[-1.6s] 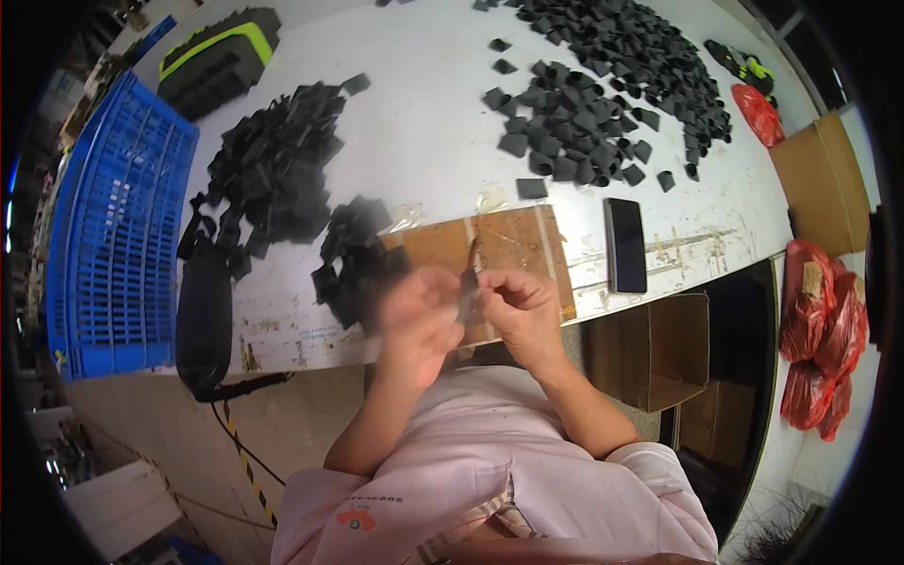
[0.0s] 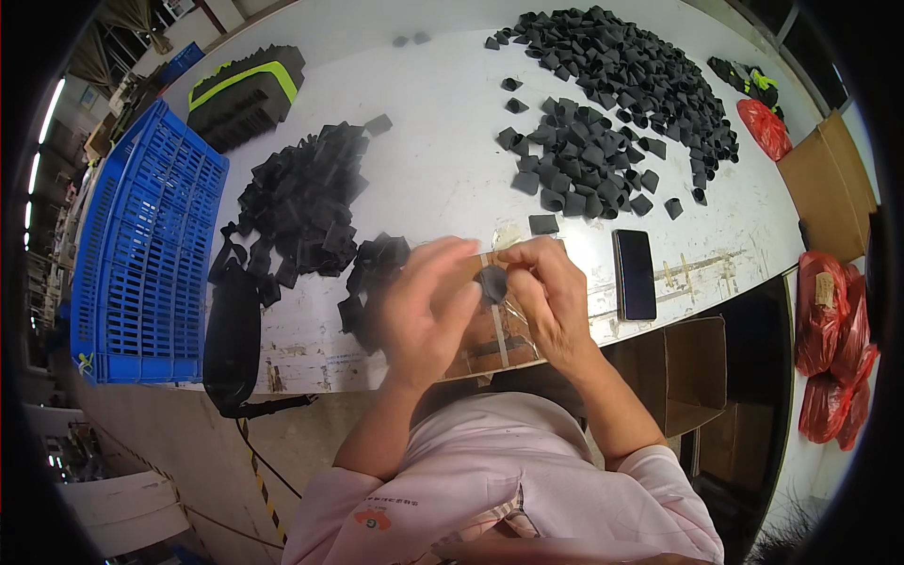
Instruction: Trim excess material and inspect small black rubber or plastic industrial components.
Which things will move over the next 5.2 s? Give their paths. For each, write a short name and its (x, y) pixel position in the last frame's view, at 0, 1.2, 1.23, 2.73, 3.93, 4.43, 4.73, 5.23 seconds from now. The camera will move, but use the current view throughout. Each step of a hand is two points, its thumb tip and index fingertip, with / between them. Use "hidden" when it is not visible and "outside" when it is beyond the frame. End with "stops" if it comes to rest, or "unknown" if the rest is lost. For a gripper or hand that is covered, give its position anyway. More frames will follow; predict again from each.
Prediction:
small black sleeve piece: (492, 282) (473, 285) (475, 283) (507, 208) stops
small black sleeve piece: hidden hidden hidden hidden (459, 258) (461, 277) (477, 278) (475, 284)
left hand: (464, 281)/(461, 249) (466, 289)/(457, 287) (470, 291)/(460, 290) (409, 311)/(410, 318) (435, 254)/(443, 249) (447, 285)/(451, 268) (463, 281)/(466, 271) (458, 287)/(464, 277)
right hand: (494, 279)/(504, 272) (491, 290)/(488, 276) (491, 290)/(488, 276) (553, 165)/(565, 173) (545, 243)/(530, 241) (485, 287)/(490, 273) (485, 296)/(496, 287) (490, 297)/(501, 290)

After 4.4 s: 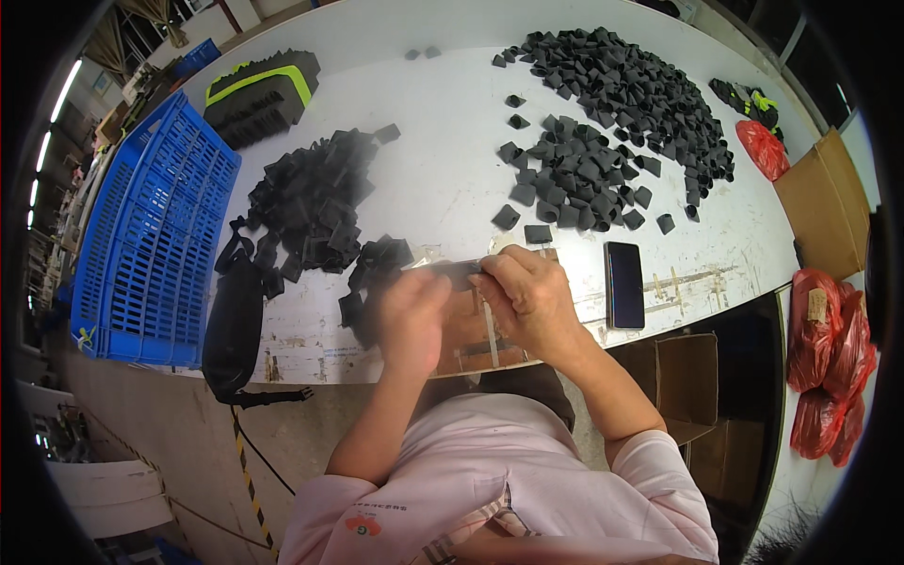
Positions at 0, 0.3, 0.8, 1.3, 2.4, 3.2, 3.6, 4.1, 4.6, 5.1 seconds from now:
small black sleeve piece: (458, 273) (472, 274) (470, 279) (476, 283) (481, 274) (476, 270) (473, 272) (472, 267) (462, 282) (483, 346)
left hand: (444, 280)/(449, 264) (459, 276)/(463, 267) (455, 282)/(460, 273) (466, 283)/(467, 276) (472, 269)/(470, 269) (464, 267)/(465, 266) (462, 271)/(463, 269) (460, 268)/(461, 265) (458, 328)/(440, 295) (455, 345)/(452, 338)
right hand: (480, 283)/(485, 270) (478, 291)/(489, 283) (483, 293)/(493, 286) (489, 310)/(491, 290) (483, 286)/(494, 283) (483, 280)/(489, 281) (485, 285)/(491, 285) (486, 283)/(492, 284) (493, 306)/(503, 278) (495, 348)/(505, 318)

